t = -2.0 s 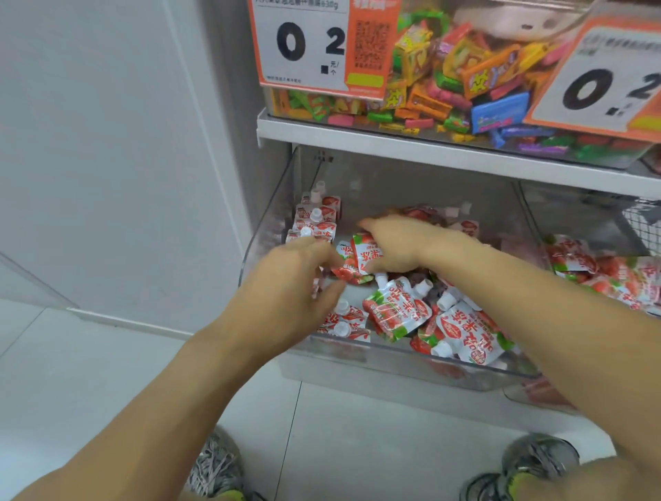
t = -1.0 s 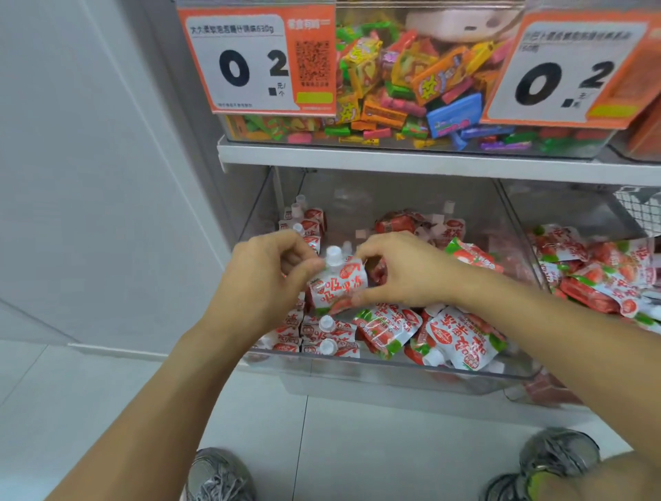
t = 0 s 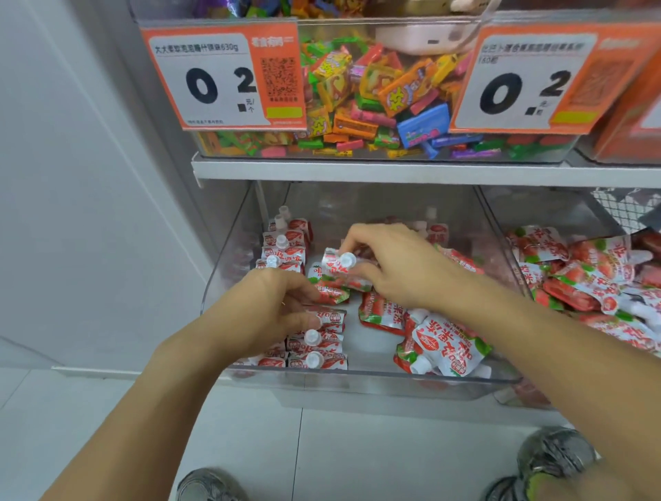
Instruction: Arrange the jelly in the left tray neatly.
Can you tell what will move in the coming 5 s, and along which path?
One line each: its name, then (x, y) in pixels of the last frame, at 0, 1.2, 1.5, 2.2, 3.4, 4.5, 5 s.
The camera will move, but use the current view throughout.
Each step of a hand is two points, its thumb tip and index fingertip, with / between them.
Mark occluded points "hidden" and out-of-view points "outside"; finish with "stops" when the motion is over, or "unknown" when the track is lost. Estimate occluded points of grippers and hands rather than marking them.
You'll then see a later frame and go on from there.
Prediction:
red and white jelly pouch: (324, 318) (325, 300) (330, 302) (330, 302) hidden hidden hidden
red and white jelly pouch: (346, 271) (324, 274) (325, 281) (335, 269) stops
red and white jelly pouch: (364, 231) (364, 231) (364, 231) (353, 213) hidden (333, 247) (333, 247)
red and white jelly pouch: hidden hidden hidden (359, 265) (360, 263) (363, 266) (365, 245)
left hand: (322, 322)/(321, 300) (315, 313)/(319, 275) (321, 283)/(316, 250) (335, 282)/(333, 258) (354, 281)/(347, 247) (353, 282)/(338, 230) (350, 282)/(338, 232)
right hand: (348, 268)/(343, 257) (321, 282)/(318, 264) (348, 291)/(318, 279) (358, 203)/(363, 205) (362, 269)/(355, 229) (358, 254)/(363, 243) (373, 259)/(368, 234)

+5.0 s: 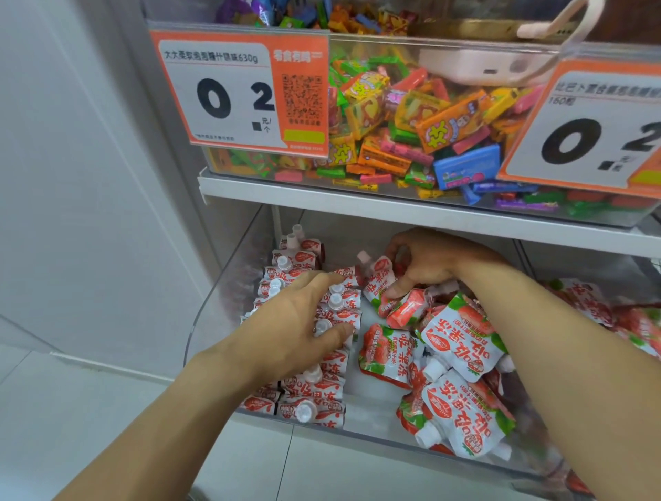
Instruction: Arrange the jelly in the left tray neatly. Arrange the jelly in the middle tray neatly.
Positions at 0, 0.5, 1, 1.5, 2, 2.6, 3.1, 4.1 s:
red and white jelly pouch: (379, 280) (340, 265) stops
red and white jelly pouch: (406, 308) (406, 308) (406, 308) (406, 308) (388, 316) (344, 254) (343, 256) (353, 258)
red and white jelly pouch: (462, 336) (462, 336) (462, 336) (462, 336) (462, 336) (462, 336) (462, 336) (497, 336)
left hand: (357, 323)/(351, 264) (357, 324)/(350, 265) (356, 340)/(345, 275) (359, 330)/(347, 273) (355, 322)/(343, 273) (354, 324)/(344, 272) (349, 327)/(336, 282) (472, 415)/(452, 372)
right hand: (386, 294)/(383, 265) (358, 260)/(358, 257) (350, 254)/(352, 262) (337, 248)/(336, 259) (386, 327)/(387, 305) (364, 260)/(359, 255) (358, 264)/(347, 257) (476, 331)/(491, 291)

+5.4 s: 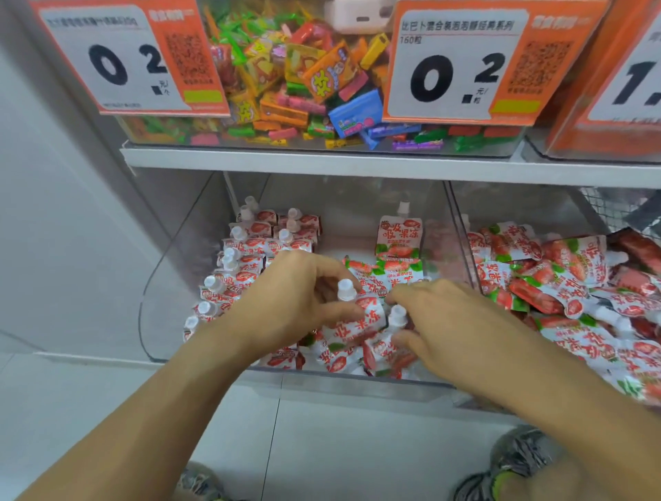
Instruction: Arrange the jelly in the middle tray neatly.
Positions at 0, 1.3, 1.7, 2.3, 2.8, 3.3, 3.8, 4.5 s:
red and white jelly pouch: (386, 349) (416, 278) (412, 272) (414, 290) (401, 361) (405, 370) stops
red and white jelly pouch: (341, 352) (341, 352) (396, 350) (373, 346) (336, 266) (383, 320) (368, 321) (392, 324)
red and white jelly pouch: (356, 318) (404, 241) (406, 236) (403, 253) (385, 337) (384, 346) stops
red and white jelly pouch: hidden (431, 313) (431, 313) (431, 313) (431, 313) (431, 313) (419, 317) (404, 302)
left hand: (367, 313)/(356, 301) (385, 334)/(380, 323) (386, 374)/(411, 322) (359, 345)/(339, 335) (329, 283)/(316, 257) (376, 332)/(396, 300) (357, 330)/(385, 307) (368, 310)/(375, 275)
right hand: (383, 332)/(390, 312) (436, 262)/(440, 237) (438, 258)/(448, 238) (434, 259)/(437, 245) (405, 353)/(398, 337) (435, 296)/(432, 283) (443, 297)/(411, 299) (387, 311)/(386, 288)

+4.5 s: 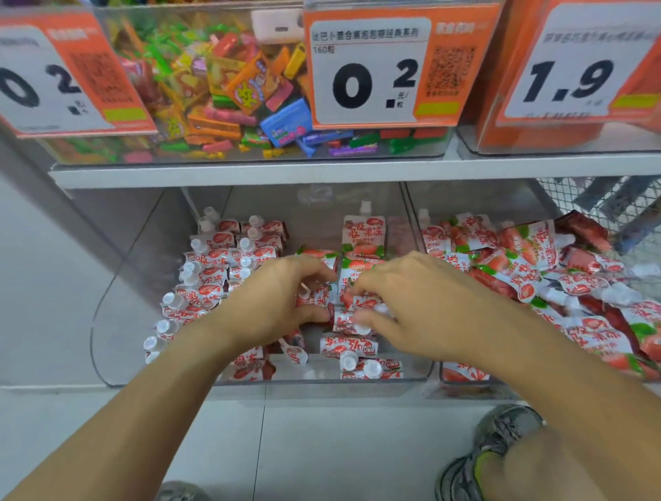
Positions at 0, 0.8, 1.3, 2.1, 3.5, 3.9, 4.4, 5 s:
red and white jelly pouch: (348, 346) (348, 346) (348, 346) (348, 346) (348, 346) (348, 346) (348, 346) (364, 346)
red and white jelly pouch: (367, 302) (365, 298) (365, 298) (365, 298) (382, 305) (382, 297) (380, 296) (391, 281)
red and white jelly pouch: (357, 275) (348, 271) (337, 237) (370, 275) (404, 281) (395, 266) stops
left hand: (332, 313)/(337, 278) (339, 302)/(368, 251) (348, 250)/(350, 213) (354, 286)/(369, 265) (373, 309)/(379, 289) (371, 284)/(370, 292) (367, 290)/(362, 258) (381, 354)/(346, 348)
right hand: (346, 313)/(347, 290) (367, 369)/(352, 285) (348, 303)/(353, 276) (394, 297)/(415, 227) (403, 299)/(419, 239) stops

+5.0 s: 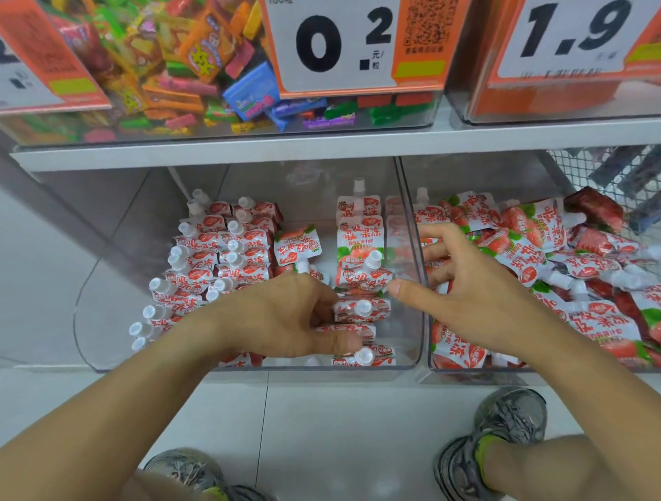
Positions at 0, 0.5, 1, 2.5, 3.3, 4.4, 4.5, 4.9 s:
red and white jelly pouch: (351, 333) (369, 331) (366, 337) stops
red and white jelly pouch: (364, 277) (364, 277) (363, 261) (365, 291) stops
red and white jelly pouch: (360, 238) (360, 238) (368, 225) (370, 270) (363, 273) stops
red and white jelly pouch: (358, 207) (358, 207) (358, 207) (374, 253) (365, 255) (359, 243) stops
red and white jelly pouch: (297, 245) (297, 245) hidden hidden hidden (321, 236) (317, 234) (265, 248)
left hand: (366, 342)/(335, 334) (387, 353)/(378, 318) (363, 265)/(355, 234) (363, 249)/(379, 244) (369, 223)/(381, 239) (333, 243)/(319, 235) (316, 210)/(313, 214) (282, 202)/(255, 227)
right hand: (389, 283)/(409, 222) (391, 283)/(410, 221) (389, 281)/(410, 219) (389, 280)/(412, 217) (385, 286)/(411, 219) (388, 283)/(410, 218) (390, 284)/(411, 217) (349, 278)/(356, 260)

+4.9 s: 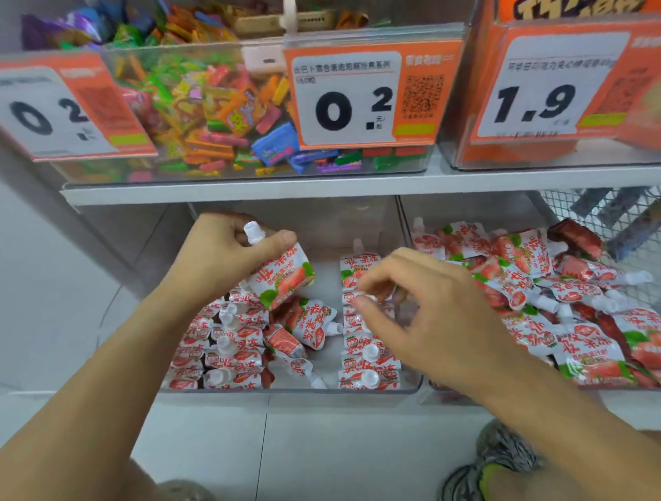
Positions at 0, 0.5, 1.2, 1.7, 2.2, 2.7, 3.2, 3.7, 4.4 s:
red and white jelly pouch: (359, 269) (359, 269) hidden hidden hidden (354, 273) (352, 275) (347, 271) (353, 285)
red and white jelly pouch: (279, 274) (228, 289) (232, 290) (245, 307) (254, 288) (225, 265) (243, 261) (227, 259) (259, 256)
red and white jelly pouch: (288, 349) (292, 336) (288, 301) (288, 279) (286, 294) (257, 272) (273, 269) (259, 266) (289, 262)
left hand: (293, 232)/(267, 254) (226, 236)/(207, 272) (228, 238)/(255, 289) (224, 237)/(286, 264) (281, 287)/(288, 279) (254, 260)/(244, 254) (271, 255)/(256, 254) (256, 252)/(242, 252) (287, 251)/(268, 248)
right hand: (356, 301)/(362, 285) (290, 343)/(324, 335) (284, 284)/(295, 273) (301, 231)/(291, 260) (290, 241)/(275, 274) (366, 274)/(351, 249) (359, 277)/(361, 251) (347, 290)/(341, 247) (345, 276)/(343, 274)

